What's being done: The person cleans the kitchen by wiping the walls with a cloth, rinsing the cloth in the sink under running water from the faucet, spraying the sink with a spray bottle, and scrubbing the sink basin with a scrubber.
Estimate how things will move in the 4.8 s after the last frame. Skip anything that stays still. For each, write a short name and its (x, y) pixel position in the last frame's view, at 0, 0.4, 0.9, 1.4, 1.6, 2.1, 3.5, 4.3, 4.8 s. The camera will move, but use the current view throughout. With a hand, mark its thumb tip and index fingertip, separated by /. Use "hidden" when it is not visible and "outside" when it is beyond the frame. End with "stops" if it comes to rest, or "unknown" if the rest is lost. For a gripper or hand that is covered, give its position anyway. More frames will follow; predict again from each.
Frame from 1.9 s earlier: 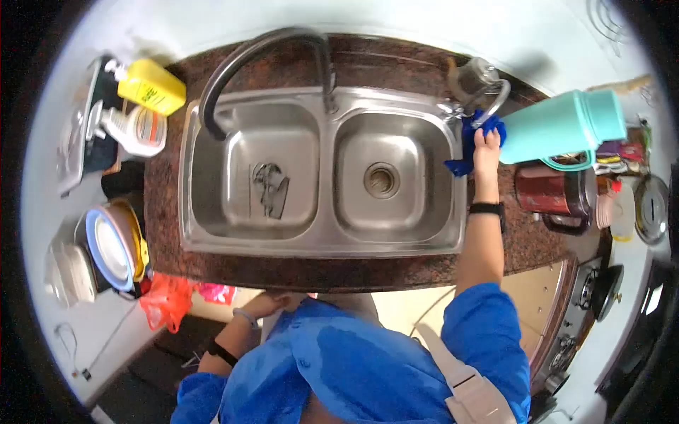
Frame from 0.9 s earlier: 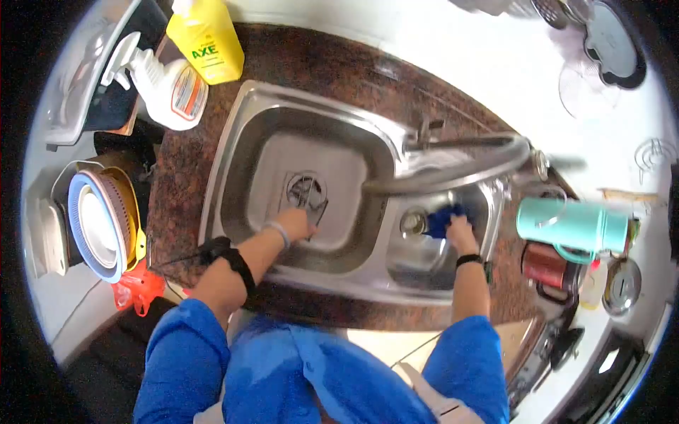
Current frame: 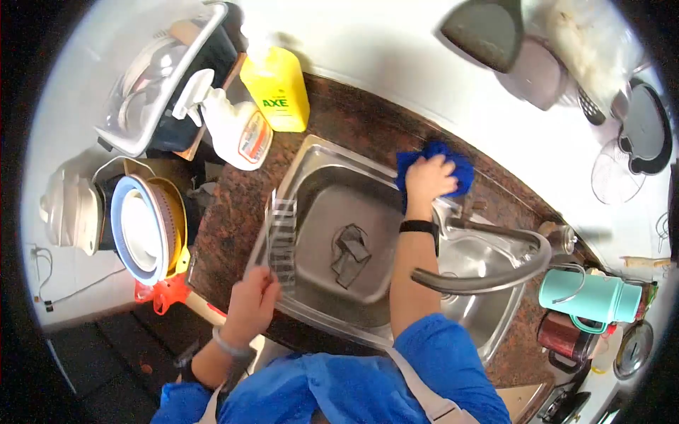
blue cloth: (437, 164) (337, 134) (437, 166) (373, 262) (378, 278) (384, 270) (288, 170) (350, 248) (269, 180)
metal wire rack: (281, 242) (246, 242) (228, 224) (423, 148) (432, 157) stops
white spray bottle: (236, 129) (236, 129) (236, 129) (236, 129) (236, 129) (236, 129) (254, 109) (339, 96) (343, 100)
yellow dish soap bottle: (276, 89) (276, 89) (276, 89) (276, 89) (276, 89) (276, 89) (276, 89) (276, 89) (253, 135)
left hand: (276, 284)/(271, 280) (236, 282)/(232, 277) (215, 268)/(212, 264) (398, 169)/(400, 166) (410, 173)/(412, 170) (381, 288)/(375, 272) (257, 142)/(236, 111) (321, 126)/(308, 94) (243, 155)/(215, 119)
right hand: (423, 160)/(438, 159) (340, 130)/(354, 118) (436, 164)/(462, 176) (382, 266)/(388, 254) (461, 251)/(457, 251) (489, 204)/(479, 201) (305, 161)/(309, 151) (381, 245)/(389, 244) (286, 154)/(299, 152)

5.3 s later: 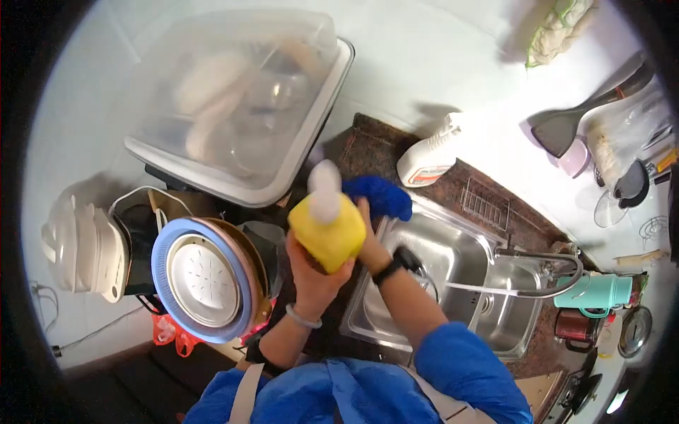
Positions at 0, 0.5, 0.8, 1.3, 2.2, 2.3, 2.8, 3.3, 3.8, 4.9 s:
blue cloth: (380, 197) (378, 161) (367, 270) (445, 289) (469, 308) (485, 305) (498, 320) (475, 332) (477, 314) (483, 297)
gray scrubbing cloth: (406, 291) (406, 291) (406, 291) (406, 291) (406, 291) (406, 291) (411, 279) (422, 279) (527, 233) (496, 215)
yellow dish soap bottle: (327, 228) (306, 270) (359, 161) (385, 137) stops
left hand: (351, 261)/(301, 227) (335, 300)/(302, 264) (378, 196)/(340, 156) (430, 219)/(404, 187) (483, 290)/(480, 289) (489, 284)/(485, 282) (416, 298)/(408, 292) (427, 288)/(426, 288) (540, 214)/(538, 205) (478, 260)/(483, 272)
right hand: (330, 218)/(328, 207) (350, 164)/(348, 149) (353, 302)/(347, 294) (457, 278)/(453, 274) (468, 266)/(466, 271) (487, 277)/(485, 273) (487, 319)/(495, 314) (458, 343)/(470, 334) (469, 299)/(476, 293) (498, 278)/(483, 275)

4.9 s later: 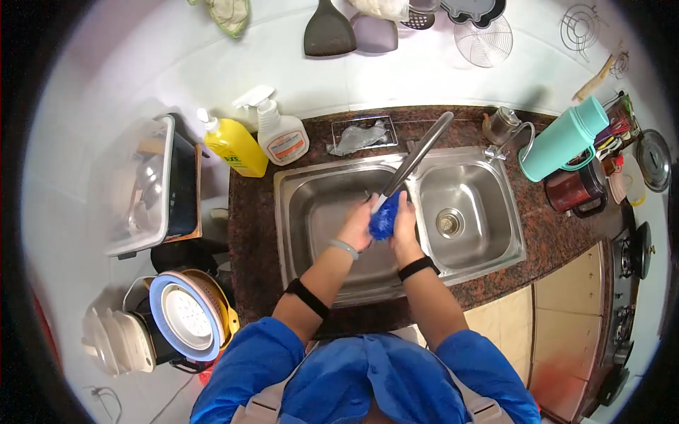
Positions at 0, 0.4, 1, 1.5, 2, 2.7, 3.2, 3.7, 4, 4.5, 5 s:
blue cloth: (384, 217) (379, 221) (367, 228) (394, 211) (387, 237) (365, 212) (376, 220) (373, 224) (343, 251) (290, 296) (265, 253)
gray scrubbing cloth: (359, 138) (359, 138) (371, 137) (365, 149) (360, 161) stops
left hand: (361, 186)/(379, 194) (375, 210)/(379, 210) (357, 143)/(350, 145) (350, 165)/(353, 156) (392, 214)/(396, 209) (352, 192)/(372, 194) (378, 214)/(385, 199) (391, 238)/(388, 235) (391, 253)/(387, 254) (305, 312)/(271, 298) (290, 266)/(284, 253)
right hand: (403, 191)/(393, 197) (374, 193)/(379, 188) (366, 215)/(372, 208) (385, 199)/(396, 197) (399, 241)/(409, 231) (359, 227)/(371, 209) (370, 204)/(365, 188) (352, 204)/(356, 207) (379, 224)/(381, 225) (430, 126)/(417, 133) (456, 164)/(440, 161)

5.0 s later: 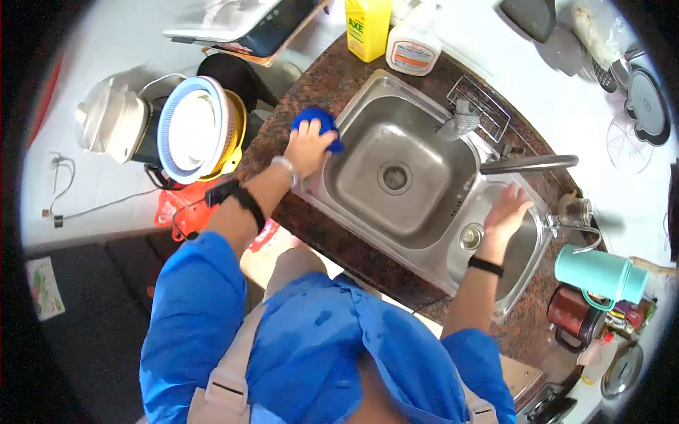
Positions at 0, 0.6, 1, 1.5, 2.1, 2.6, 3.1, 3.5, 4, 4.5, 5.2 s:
blue cloth: (316, 124) (263, 164) hidden outside outside hidden (99, 32) (56, 116) hidden (94, 193) (44, 208)
left hand: (329, 153)/(334, 137) (252, 211)/(261, 199) (119, 155)/(116, 140) (113, 155)/(115, 152) (107, 174)/(109, 170) (97, 197)/(100, 196) (90, 145)/(75, 140) (92, 140)/(78, 134) (90, 156)/(75, 150) (124, 234)/(118, 228) (115, 233)/(110, 225)
right hand: (532, 202)/(519, 187) (284, 159)/(289, 148) unknown

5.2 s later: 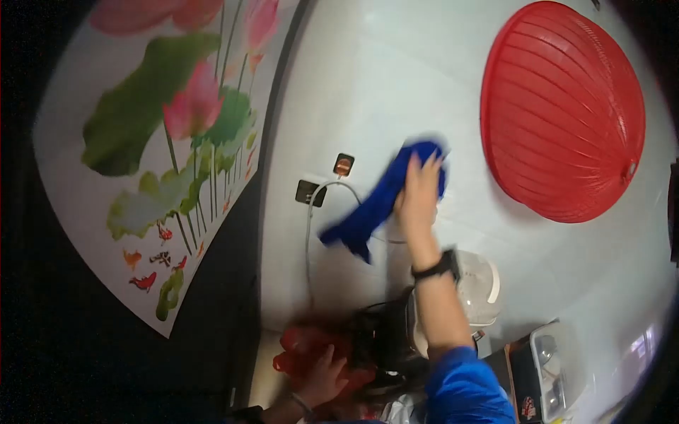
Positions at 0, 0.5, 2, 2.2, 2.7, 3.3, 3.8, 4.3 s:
blue cloth: (387, 196) (452, 179) (404, 184) (449, 200) (451, 163) (383, 220) (468, 222) (338, 276)
left hand: (347, 381)/(344, 359) (337, 370)/(331, 347) (329, 383)/(323, 360) (322, 393)/(313, 373) (324, 402)/(317, 381) (314, 410)/(306, 388) stops
right hand: (406, 187)/(411, 159) (449, 180)/(481, 168) (424, 151)/(458, 134) (475, 177)/(503, 180) (427, 168)/(445, 154) (425, 184)/(434, 184) (486, 210)/(492, 216) (344, 264)/(346, 271)

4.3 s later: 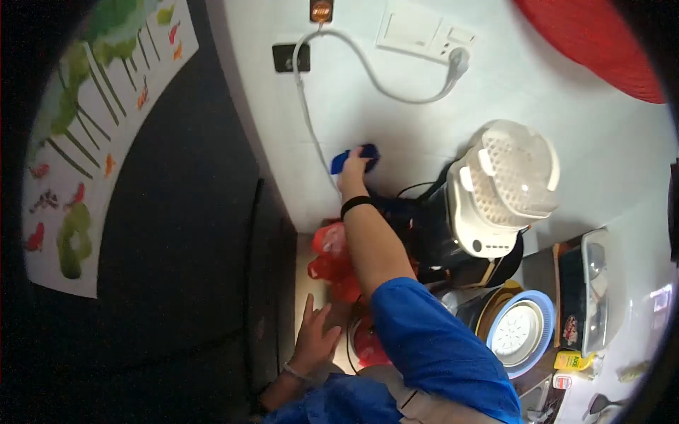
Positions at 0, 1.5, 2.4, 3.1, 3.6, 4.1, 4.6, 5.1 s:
blue cloth: (358, 159) (387, 148) (382, 183) (510, 357) (643, 283) hidden hidden (659, 234)
left hand: (337, 330)/(328, 306) (398, 174)/(395, 157) (390, 187)/(385, 183) (530, 342)/(544, 321) (660, 271)/(660, 253) unknown
right hand: (362, 142)/(367, 152) (433, 421)/(433, 414) (425, 390)/(426, 386) outside outside (557, 404)/(556, 401) (583, 380)/(582, 377) (581, 364)/(581, 361)

